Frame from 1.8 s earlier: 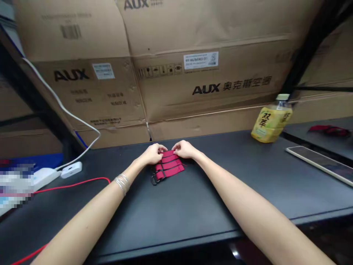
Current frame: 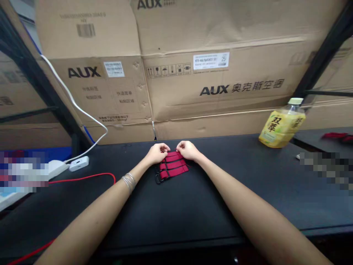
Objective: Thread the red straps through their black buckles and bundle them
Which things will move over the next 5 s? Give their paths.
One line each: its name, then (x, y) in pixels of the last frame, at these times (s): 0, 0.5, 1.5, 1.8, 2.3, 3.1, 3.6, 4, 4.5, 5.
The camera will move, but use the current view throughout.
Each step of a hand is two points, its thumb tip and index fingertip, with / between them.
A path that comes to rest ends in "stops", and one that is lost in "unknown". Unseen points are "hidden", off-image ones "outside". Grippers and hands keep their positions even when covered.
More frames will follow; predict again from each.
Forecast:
left hand: (166, 154)/(170, 151) (166, 154)/(170, 151) (166, 150)/(169, 150) (165, 149)/(168, 149) (166, 150)/(168, 149) (162, 153)/(163, 153) (164, 156)/(164, 155) (164, 156)/(164, 155) (155, 162)/(159, 153) (157, 161)/(160, 153)
right hand: (179, 149)/(177, 151) (184, 150)/(180, 148) (176, 152)/(175, 153) (179, 151)/(178, 151) (179, 150)/(178, 151) (182, 152)/(181, 153) (180, 157)/(182, 153) (184, 159)/(180, 153) (181, 158)/(180, 152) (180, 158)/(180, 153)

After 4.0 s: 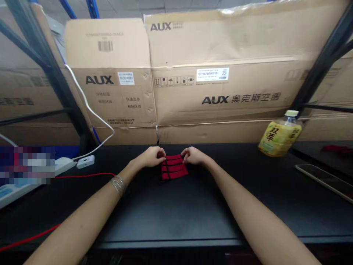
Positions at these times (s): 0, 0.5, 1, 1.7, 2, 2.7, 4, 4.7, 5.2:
left hand: (165, 159)/(166, 158) (157, 165)/(161, 156) (158, 163)/(161, 156) (162, 170)/(164, 152) (163, 169)/(164, 153) (165, 172)/(167, 156) (165, 178)/(170, 159) stops
right hand: (184, 163)/(181, 157) (181, 162)/(181, 156) (181, 162)/(181, 157) (188, 168)/(182, 158) (184, 167)/(182, 158) (185, 169)/(185, 166) (193, 173)/(190, 173) (195, 171)/(194, 171) (196, 168)/(195, 168)

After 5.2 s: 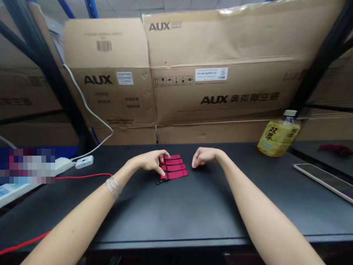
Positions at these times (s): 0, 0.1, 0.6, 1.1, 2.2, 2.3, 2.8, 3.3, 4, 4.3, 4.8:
left hand: (165, 178)/(170, 160) (165, 178)/(170, 160) (165, 165)/(164, 158) (164, 168)/(165, 158) (164, 168)/(165, 162) (164, 168)/(165, 161) (163, 166)/(167, 161) (162, 166)/(165, 160) (162, 167)/(166, 162) (162, 167)/(167, 162) (167, 146)/(167, 144)
right hand: (195, 168)/(194, 167) (194, 166)/(193, 166) (184, 164)/(184, 163) (186, 167)/(187, 165) (186, 167)/(187, 166) (186, 167)/(187, 166) (186, 167)/(187, 166) (186, 167)/(187, 165) (187, 165)/(188, 162) (186, 163)/(188, 160) (190, 139)/(192, 139)

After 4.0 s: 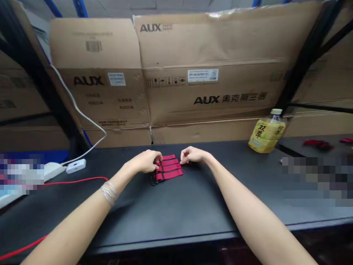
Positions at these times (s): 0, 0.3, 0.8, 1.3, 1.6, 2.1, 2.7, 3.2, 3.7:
left hand: (157, 168)/(161, 163) (157, 168)/(162, 163) (161, 147)/(162, 145) (154, 143)/(153, 138) (157, 143)/(155, 136) (166, 162)/(165, 158) stops
right hand: (181, 165)/(183, 162) (181, 163)/(183, 160) (184, 139)/(186, 140) (186, 133)/(184, 137) (184, 137)/(182, 137) (179, 159)/(179, 153) (177, 160)/(179, 153) stops

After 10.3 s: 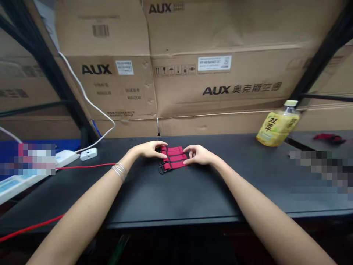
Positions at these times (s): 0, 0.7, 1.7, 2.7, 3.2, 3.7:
smartphone: (323, 170) (323, 170) (323, 170) (323, 170) (330, 168) (336, 166)
left hand: (166, 159)/(169, 146) (164, 166)/(171, 146) (167, 161)/(170, 145) stops
right hand: (184, 165)/(183, 154) (184, 164)/(183, 154) (184, 163)/(183, 154) (196, 152)/(197, 145) unknown

